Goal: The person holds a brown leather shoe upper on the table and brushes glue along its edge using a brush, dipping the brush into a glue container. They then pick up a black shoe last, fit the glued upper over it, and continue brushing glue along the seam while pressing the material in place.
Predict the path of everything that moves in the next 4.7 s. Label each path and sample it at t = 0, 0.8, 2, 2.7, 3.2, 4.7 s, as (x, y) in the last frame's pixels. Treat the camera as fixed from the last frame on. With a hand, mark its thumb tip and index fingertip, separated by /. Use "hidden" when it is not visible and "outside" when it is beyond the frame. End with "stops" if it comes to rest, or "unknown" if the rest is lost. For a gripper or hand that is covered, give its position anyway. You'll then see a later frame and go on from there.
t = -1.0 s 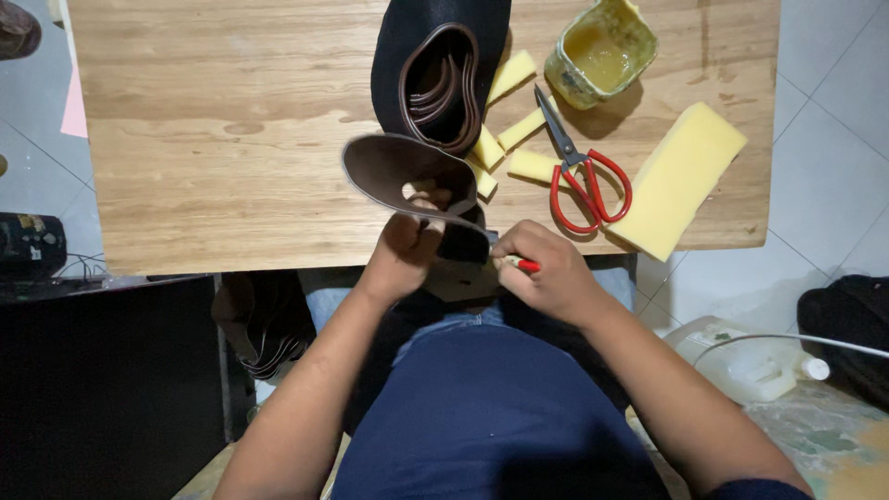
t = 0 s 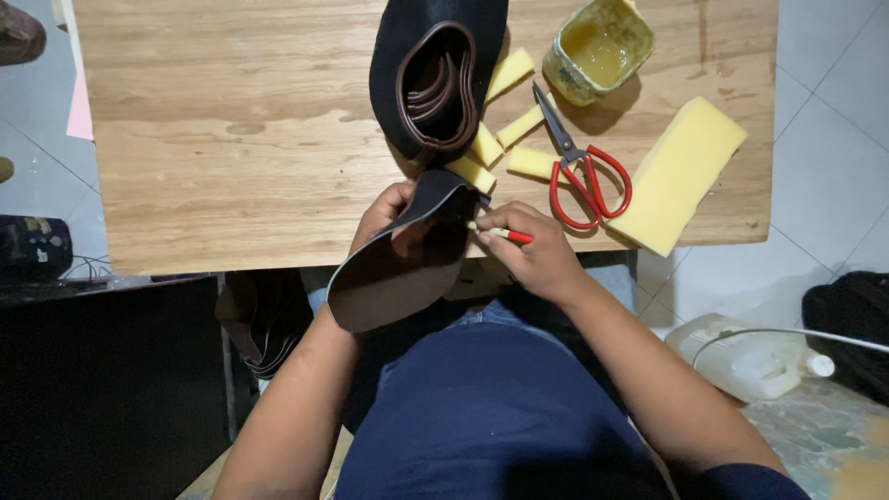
brown leather shoe upper: (403, 257) (397, 253) (402, 199) (397, 195) (390, 226) (394, 251)
red-handled glue brush: (497, 232) (505, 211) (506, 219) (509, 247) (497, 217) (524, 241)
left hand: (427, 208)/(432, 200) (456, 237)/(439, 204) (445, 206)/(448, 195) (434, 193)/(440, 190) (443, 206)/(439, 208) (433, 228)/(433, 222)
right hand: (490, 238)/(488, 225) (497, 217)/(496, 214) (503, 230)/(505, 214) (511, 250)/(512, 241) (492, 221)/(489, 211) (525, 240)/(523, 233)

